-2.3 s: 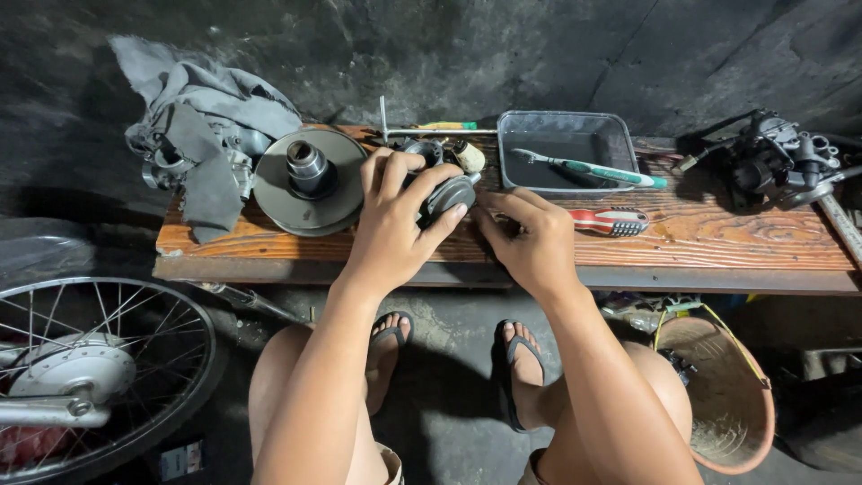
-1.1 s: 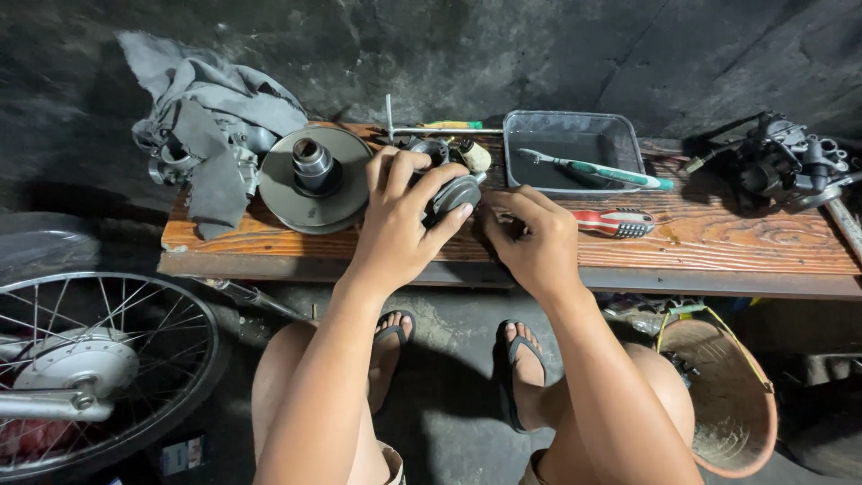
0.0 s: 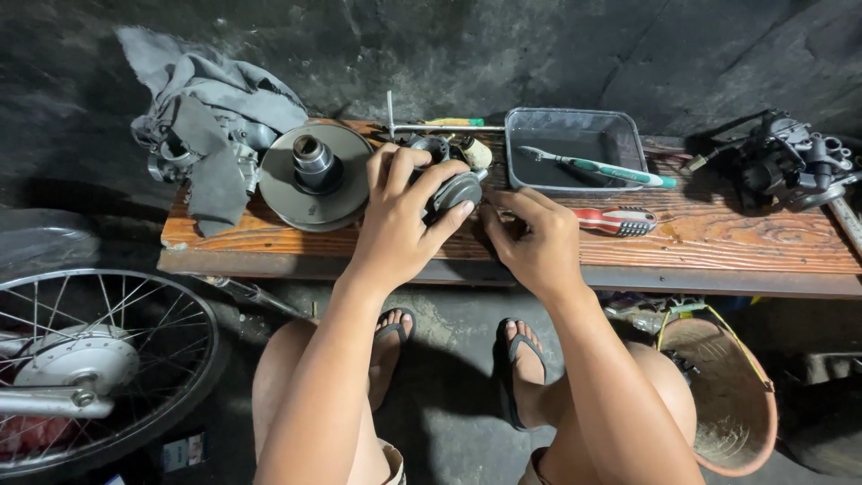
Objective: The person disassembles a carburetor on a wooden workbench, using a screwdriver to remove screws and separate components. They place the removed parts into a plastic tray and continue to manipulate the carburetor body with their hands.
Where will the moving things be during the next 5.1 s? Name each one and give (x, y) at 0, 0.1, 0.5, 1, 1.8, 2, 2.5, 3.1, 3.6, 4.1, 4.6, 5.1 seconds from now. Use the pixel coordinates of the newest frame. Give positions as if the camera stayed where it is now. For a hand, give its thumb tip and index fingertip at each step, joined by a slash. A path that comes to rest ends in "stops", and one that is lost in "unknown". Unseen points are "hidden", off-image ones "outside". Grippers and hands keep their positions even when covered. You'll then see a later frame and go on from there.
round metal carburetor cap: (458, 193) (458, 192) (458, 191) (456, 191) (454, 187) (453, 188) (456, 187) (522, 188) (537, 140) stops
long coil spring: hidden hidden hidden hidden hidden hidden hidden (459, 193) (459, 193) (522, 137) (507, 112) (496, 116)
left hand: (472, 203)/(467, 172) (472, 204)/(467, 171) (472, 204)/(467, 169) (471, 203)/(466, 170) (469, 201)/(464, 167) (468, 202)/(463, 166) (471, 200)/(464, 166) (436, 190)/(451, 158) (434, 198)/(452, 160) (434, 186)/(443, 154) (428, 185)/(443, 151) (424, 183)/(447, 151)
right hand: (488, 203)/(486, 195) (490, 202)/(485, 193) (492, 200)/(488, 193) (488, 201)/(487, 198) (493, 197)/(487, 188) (499, 200)/(497, 192) (463, 219)/(479, 168) (512, 216)/(530, 164) (475, 220)/(492, 170) (535, 152)/(536, 139) (527, 134)/(521, 93) (439, 238)/(437, 188)

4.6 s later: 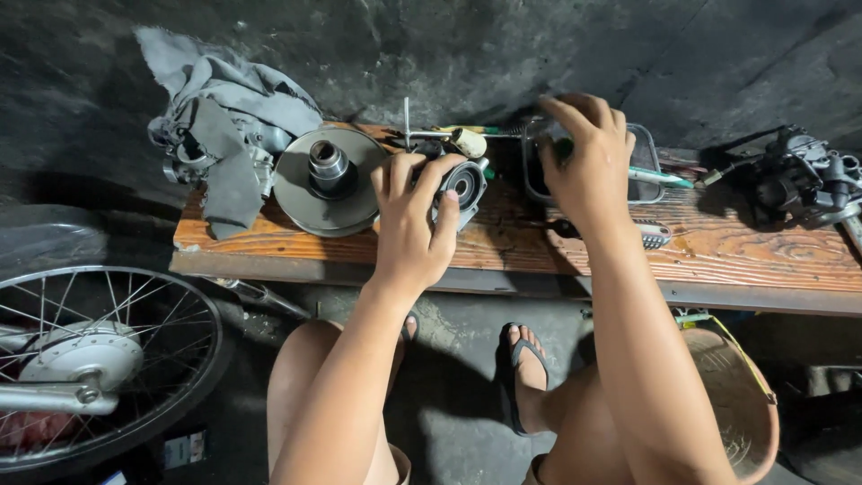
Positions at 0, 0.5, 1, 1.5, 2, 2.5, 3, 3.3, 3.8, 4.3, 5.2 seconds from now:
grey metal carburetor body: (451, 182) (449, 180) (450, 183) (448, 187) (451, 189) (472, 196) (453, 211) (450, 221) (455, 225) (461, 224) (462, 229)
black diaphragm slide with needle: (462, 185) (466, 182) (553, 147) (515, 143) (480, 148) stops
cream and black choke unit: (467, 141) (467, 141) (467, 141) (467, 141) (467, 141) (516, 173) (501, 208) (504, 219) (512, 223) stops
left hand: (450, 196)/(466, 163) (447, 195)/(470, 163) (439, 188)/(461, 160) (447, 190)/(458, 160) (461, 195)/(463, 163) (507, 224)/(486, 163) (478, 260)/(456, 163) (472, 277)/(450, 159) (480, 274)/(475, 183) (484, 254)/(483, 188) (483, 257)/(484, 193)
right hand: (546, 146)/(542, 106) (458, 249)/(456, 199) (540, 170)/(552, 157) (523, 171)/(544, 102) (540, 160)/(573, 97) (511, 182)/(517, 159) (495, 217)/(497, 191) (530, 219)/(532, 193) (532, 253)/(540, 199) (506, 229)/(506, 188) (507, 226)/(511, 198)

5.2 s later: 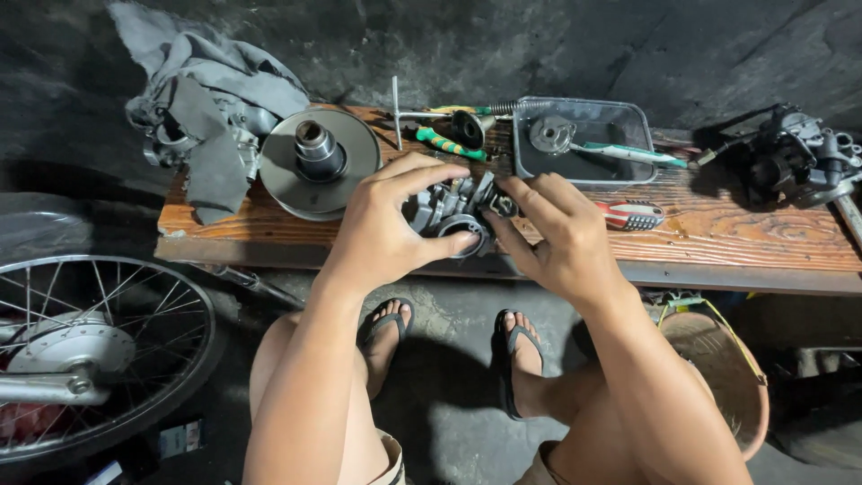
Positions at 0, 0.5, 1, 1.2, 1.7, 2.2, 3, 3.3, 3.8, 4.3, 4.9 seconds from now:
grey metal carburetor body: (450, 212) (459, 210) (469, 208) (463, 186) (466, 183) (471, 177) (460, 174) (463, 183) (465, 174) (468, 175) (460, 170)
cream and black choke unit: (501, 205) (513, 208) (527, 208) (521, 195) (526, 227) (532, 230) (531, 216) (533, 230) hidden hidden (526, 213)
left hand: (472, 241)/(472, 174) (481, 241)/(484, 171) (483, 239)/(490, 178) (480, 216)/(478, 169) (489, 219)/(500, 206) (475, 245)/(458, 175) (497, 229)/(443, 152) (495, 235)/(449, 168) (501, 228)/(453, 173) (501, 232)/(460, 190) (506, 203)/(457, 191)
right hand: (496, 209)/(501, 179) (504, 207)/(513, 174) (509, 220)/(517, 191) (518, 231)/(527, 178) (543, 190)/(505, 231) (506, 245)/(510, 235) (517, 210)/(512, 235) (517, 231)/(511, 242) (524, 197)/(516, 255) (524, 206)/(516, 264) (509, 216)/(519, 196)

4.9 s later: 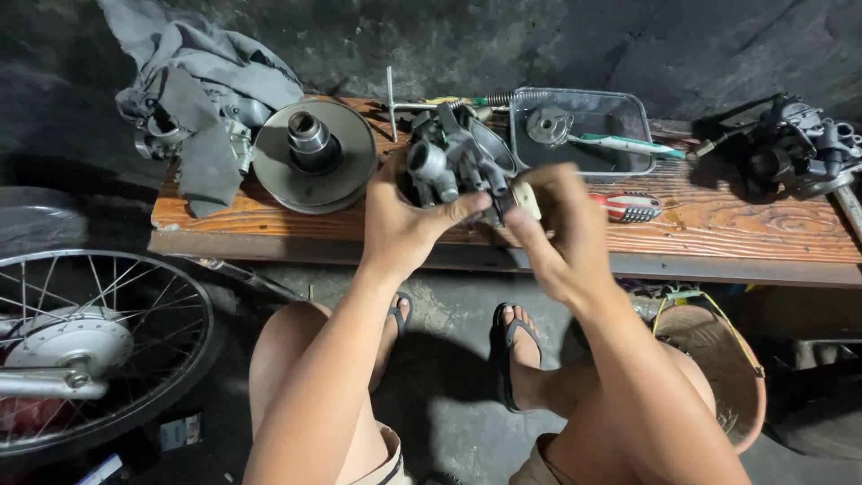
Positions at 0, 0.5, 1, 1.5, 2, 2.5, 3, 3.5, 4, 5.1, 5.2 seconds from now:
right hand: (505, 206)/(516, 185) (502, 207)/(517, 170) (499, 213)/(518, 180) (498, 216)/(518, 178) (501, 218)/(521, 183) (507, 219)/(528, 184) (507, 219)/(527, 186) (501, 233)/(536, 205) (495, 236)/(525, 194) (500, 236)/(528, 208) (503, 238)/(528, 208)

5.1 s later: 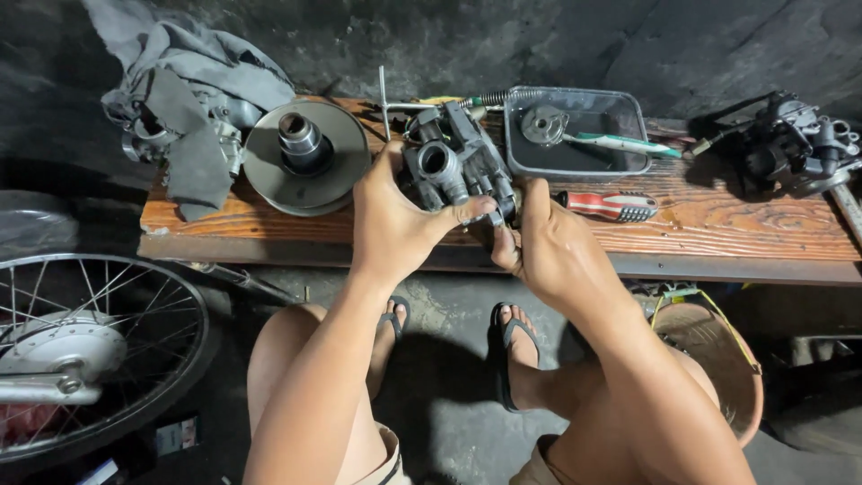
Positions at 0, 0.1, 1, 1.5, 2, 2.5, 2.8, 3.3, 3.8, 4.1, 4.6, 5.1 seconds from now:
grey metal carburetor body: (454, 158) (454, 155) (420, 139) (425, 141) (425, 143) (431, 150) (424, 150) (423, 154) (426, 155) (435, 159) (424, 154) (422, 148)
cream and black choke unit: (516, 205) (513, 203) (581, 148) (590, 126) (575, 120) stops
stars-and-stripes screwdriver: (606, 205) (606, 205) (606, 205) (606, 205) (606, 207) (607, 216) (565, 247) (541, 240) (538, 243) (535, 255) (548, 241) (545, 237)
left hand: (500, 206)/(438, 168) (497, 210)/(443, 168) (443, 150)/(415, 148) (422, 154)/(427, 140) (449, 192)/(414, 149) (452, 199)/(417, 156) (464, 198)/(412, 158) (464, 198)/(408, 154) (464, 192)/(408, 157) (464, 199)/(418, 167) (452, 186)/(405, 163) (456, 181)/(406, 165)
right hand: (496, 237)/(524, 208) (499, 238)/(524, 208) (568, 167)/(583, 122) (610, 126)/(622, 94) (596, 221)/(608, 194) (601, 224)/(605, 186) (554, 252)/(551, 215) (536, 238)/(538, 212) (542, 240)/(540, 221) (540, 226)/(529, 239) (526, 218)/(564, 184) (587, 200)/(591, 187)

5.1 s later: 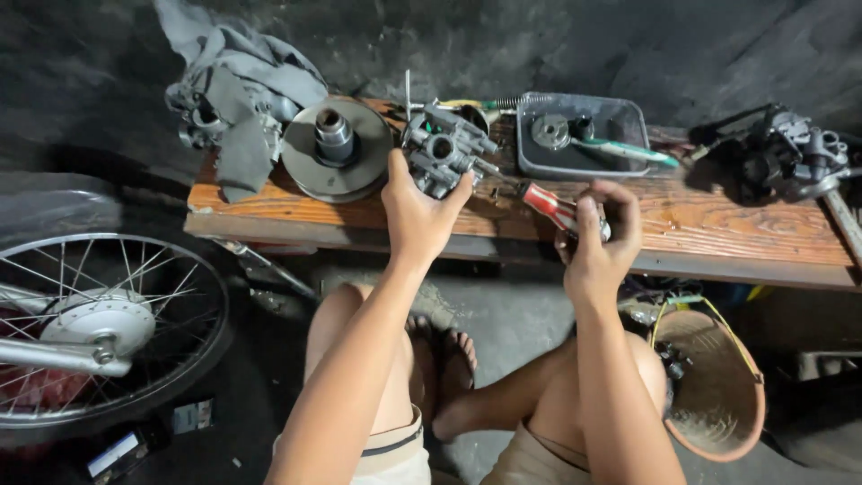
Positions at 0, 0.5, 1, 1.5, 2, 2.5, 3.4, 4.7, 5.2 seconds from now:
stars-and-stripes screwdriver: (558, 209) (565, 203) (567, 196) (566, 202) (564, 202) (568, 202) (576, 192) stops
right hand: (593, 198)/(598, 186) (579, 204)/(605, 182) (570, 204)/(606, 179) (612, 200)/(606, 181) (589, 208)/(601, 183) (569, 212)/(614, 181) (617, 185)/(625, 164) (580, 204)/(613, 170) (584, 200)/(608, 173)

